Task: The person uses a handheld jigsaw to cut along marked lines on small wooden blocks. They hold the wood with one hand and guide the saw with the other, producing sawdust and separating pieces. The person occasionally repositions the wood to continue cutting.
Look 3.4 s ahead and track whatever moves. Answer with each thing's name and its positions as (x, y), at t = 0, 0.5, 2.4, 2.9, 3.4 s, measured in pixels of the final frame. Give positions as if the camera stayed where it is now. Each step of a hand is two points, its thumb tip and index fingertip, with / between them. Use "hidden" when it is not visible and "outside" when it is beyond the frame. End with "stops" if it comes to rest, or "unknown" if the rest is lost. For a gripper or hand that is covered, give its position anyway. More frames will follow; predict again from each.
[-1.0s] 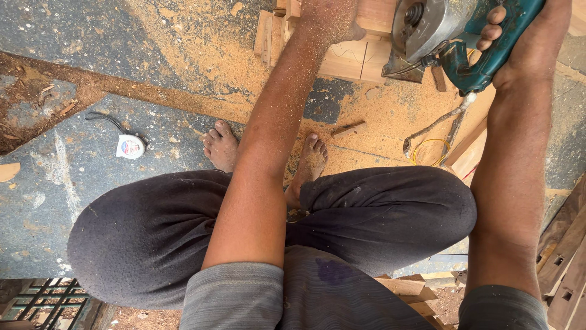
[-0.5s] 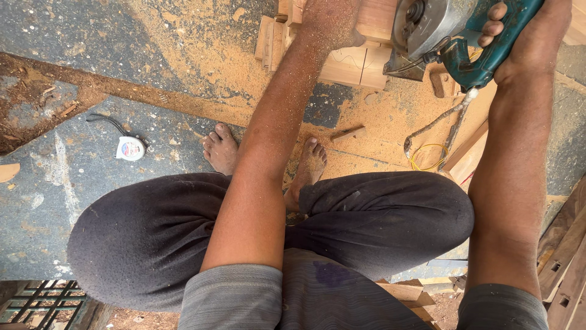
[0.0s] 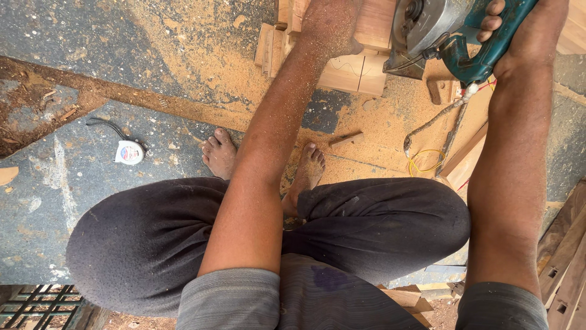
teal and silver handheld power saw: (461, 27) outside (469, 98) (455, 91) (446, 87)
left hand: (356, 49)/(347, 13) (348, 51)/outside (347, 58)/outside unknown
right hand: outside/(507, 5) outside (562, 83)/(498, 84) (541, 75)/(489, 82) (528, 71)/(486, 78)

